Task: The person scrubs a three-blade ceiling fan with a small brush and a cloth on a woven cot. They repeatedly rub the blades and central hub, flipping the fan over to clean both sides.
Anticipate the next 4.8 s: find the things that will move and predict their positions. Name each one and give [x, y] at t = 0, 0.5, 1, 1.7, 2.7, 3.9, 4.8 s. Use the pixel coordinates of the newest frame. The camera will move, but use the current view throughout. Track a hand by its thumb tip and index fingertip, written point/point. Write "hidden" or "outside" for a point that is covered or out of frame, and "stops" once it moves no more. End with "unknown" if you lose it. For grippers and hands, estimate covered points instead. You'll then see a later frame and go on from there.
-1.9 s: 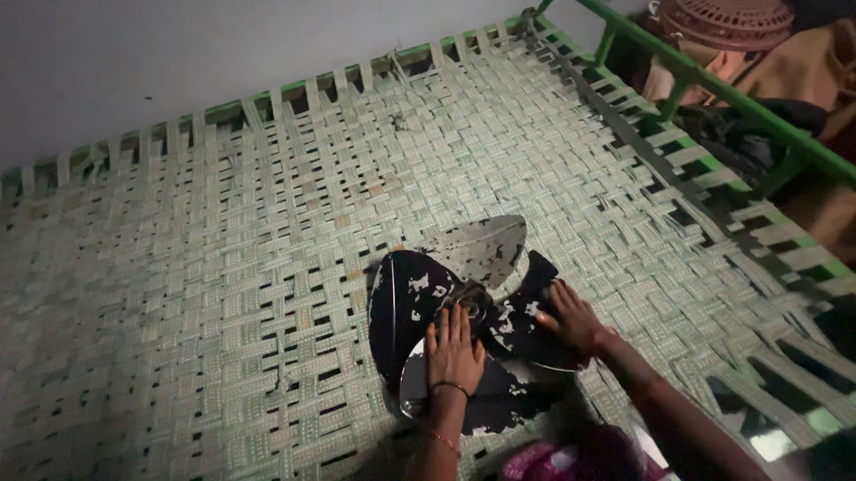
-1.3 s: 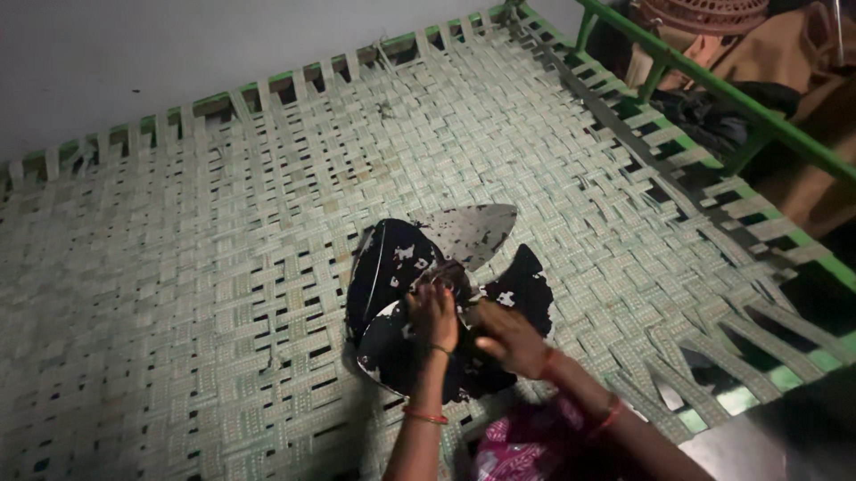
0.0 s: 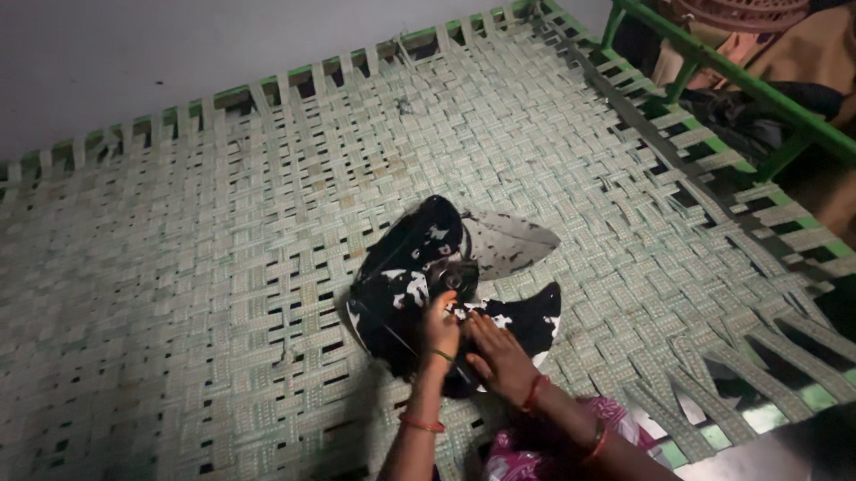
small dark scrub pad: [471, 325] [494, 334] [536, 304] [534, 320] [534, 310] [458, 316] [533, 301]
left hand: [452, 317]/[454, 294] [449, 308]/[444, 296] [450, 317]/[445, 301] [448, 317]/[446, 302] [445, 317]/[444, 304] [433, 311]/[444, 299] [459, 325]/[461, 310]
right hand: [471, 359]/[474, 319] [492, 364]/[487, 333] [515, 317]/[547, 289] [530, 336]/[522, 323] [528, 318]/[533, 311] [451, 336]/[445, 319] [527, 310]/[528, 295]

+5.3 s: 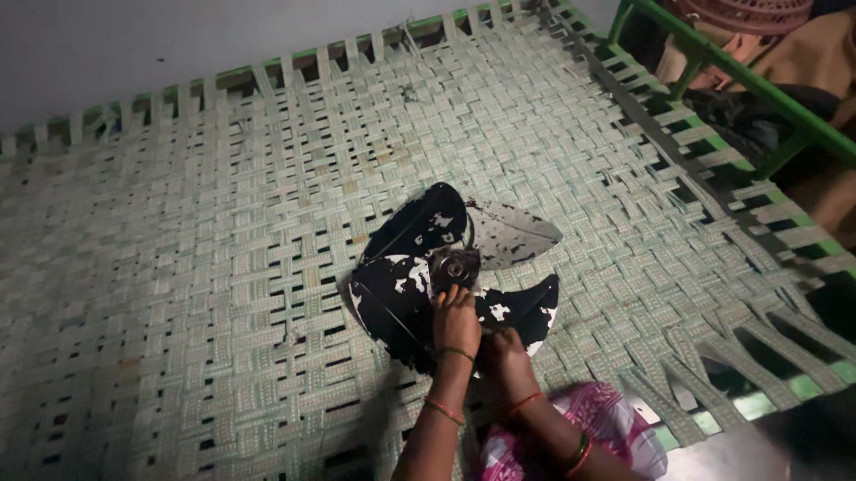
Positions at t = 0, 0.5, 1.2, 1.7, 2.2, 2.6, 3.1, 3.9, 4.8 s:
small dark scrub pad: [492, 339] [525, 319] [506, 323] [532, 294] [526, 295] [534, 298] [544, 291] [502, 337] [473, 320]
left hand: [470, 309]/[470, 294] [467, 308]/[470, 297] [466, 304]/[471, 296] [465, 304]/[471, 297] [464, 305]/[469, 297] [465, 306]/[468, 299] [465, 305]/[468, 297] [460, 295]/[461, 287] [445, 293]/[447, 273]
right hand: [496, 348]/[491, 337] [520, 327]/[520, 309] [513, 335]/[503, 311] [528, 305]/[526, 290] [516, 310]/[516, 292] [535, 318]/[535, 295] [545, 296]/[540, 283] [505, 350]/[500, 329] [463, 330]/[458, 319]

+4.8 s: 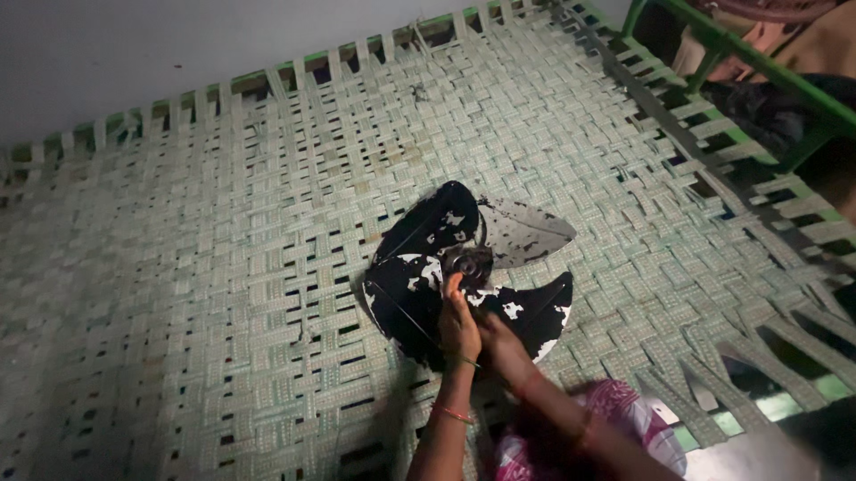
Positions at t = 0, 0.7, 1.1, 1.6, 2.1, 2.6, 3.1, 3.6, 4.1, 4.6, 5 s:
small dark scrub pad: [483, 321] [522, 342] [552, 300] [515, 347] [549, 299] [524, 296] [470, 296] [473, 309] [483, 327] [498, 349] [509, 300]
left hand: [454, 293]/[456, 273] [469, 298]/[469, 290] [469, 302]/[468, 292] [468, 301]/[469, 293] [467, 297]/[465, 287] [465, 296]/[464, 288] [444, 296]/[453, 283] [440, 296]/[453, 283] [444, 295]/[457, 288] stops
right hand: [473, 331]/[468, 319] [528, 344]/[523, 333] [554, 315]/[553, 306] [517, 354]/[519, 350] [547, 298]/[549, 298] [521, 310]/[517, 294] [465, 326]/[456, 308] [469, 332]/[464, 319] [490, 349]/[478, 331] [503, 366]/[497, 347] [509, 315]/[506, 297]

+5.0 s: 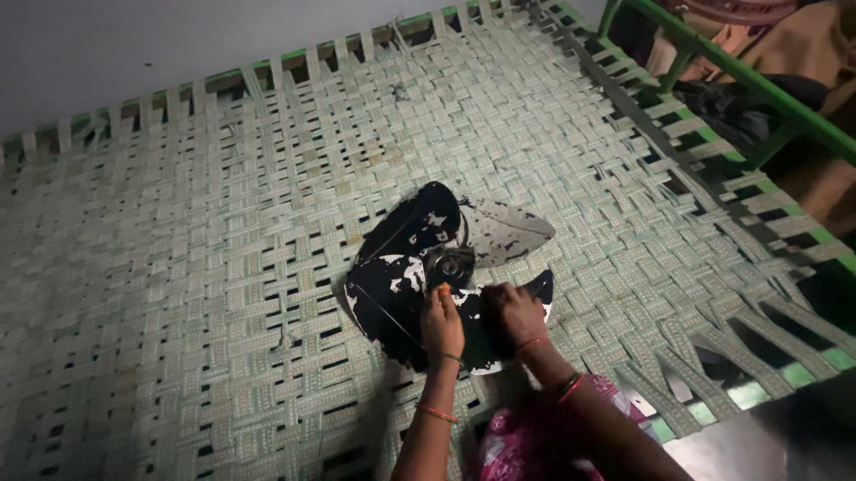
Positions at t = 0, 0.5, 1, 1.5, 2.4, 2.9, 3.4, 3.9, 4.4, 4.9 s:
small dark scrub pad: [495, 297] [478, 344] [544, 283] [490, 346] [512, 296] [519, 311] [529, 301] [528, 315] [444, 293] [456, 299]
right hand: [496, 311]/[492, 293] [481, 364]/[473, 346] [549, 299]/[549, 281] [496, 366]/[489, 350] [516, 315]/[516, 306] [507, 341]/[518, 328] [534, 320]/[531, 308] [529, 346]/[524, 314] [457, 335]/[444, 299] [472, 342]/[455, 309]

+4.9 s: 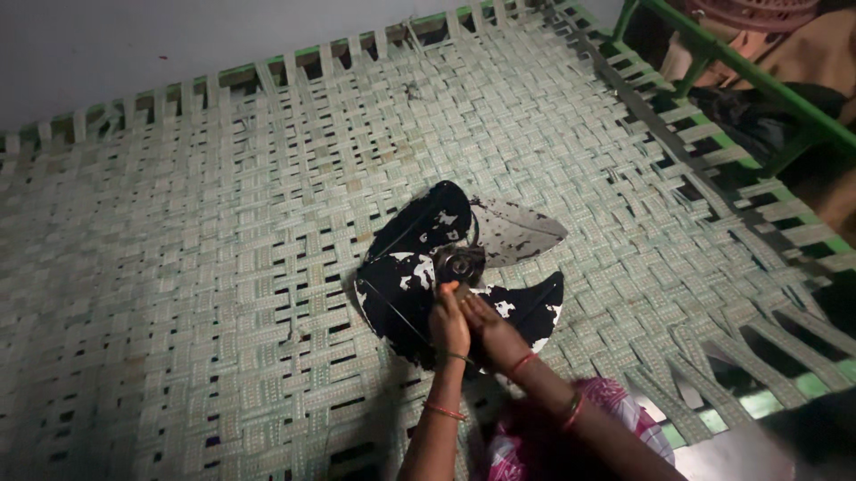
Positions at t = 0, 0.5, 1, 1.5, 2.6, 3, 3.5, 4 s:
small dark scrub pad: [464, 295] [536, 299] [553, 274] [513, 337] [521, 308] [496, 285] [530, 301] [525, 239]
left hand: [444, 288]/[457, 284] [458, 296]/[453, 283] [465, 294]/[452, 285] [459, 301]/[444, 288] stops
right hand: [479, 339]/[463, 305] [545, 332]/[536, 304] [554, 298]/[553, 272] [512, 351]/[498, 333] [523, 341]/[518, 307] [494, 304]/[502, 277] [519, 326]/[525, 301] [506, 254]/[526, 222]

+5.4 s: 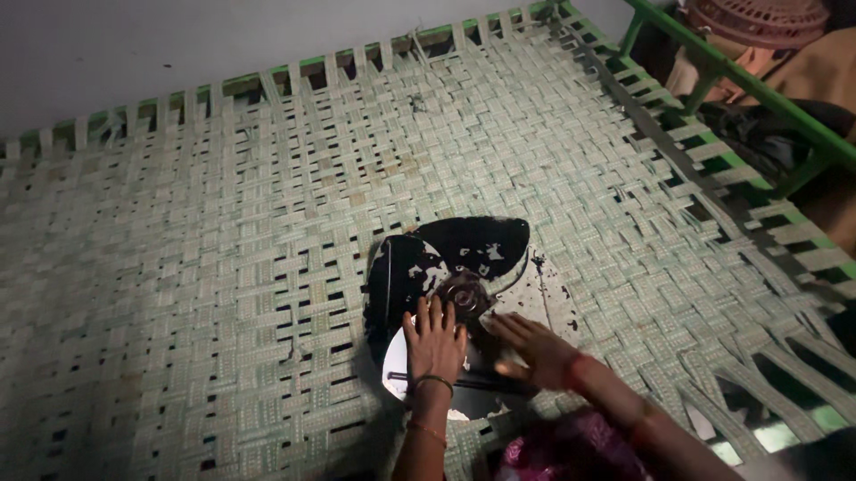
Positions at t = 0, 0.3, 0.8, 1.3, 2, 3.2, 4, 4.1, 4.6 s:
small dark scrub pad: [492, 323] [502, 332] [528, 273] [524, 306] [523, 267] [532, 342] [534, 337] [540, 322] [535, 264]
right hand: [498, 369]/[492, 320] [503, 383]/[498, 329] [521, 297]/[529, 265] [520, 336]/[522, 298] [515, 291]/[526, 261] [534, 393]/[533, 338] [543, 374]/[539, 331] [540, 351]/[540, 314] [519, 292]/[536, 255]

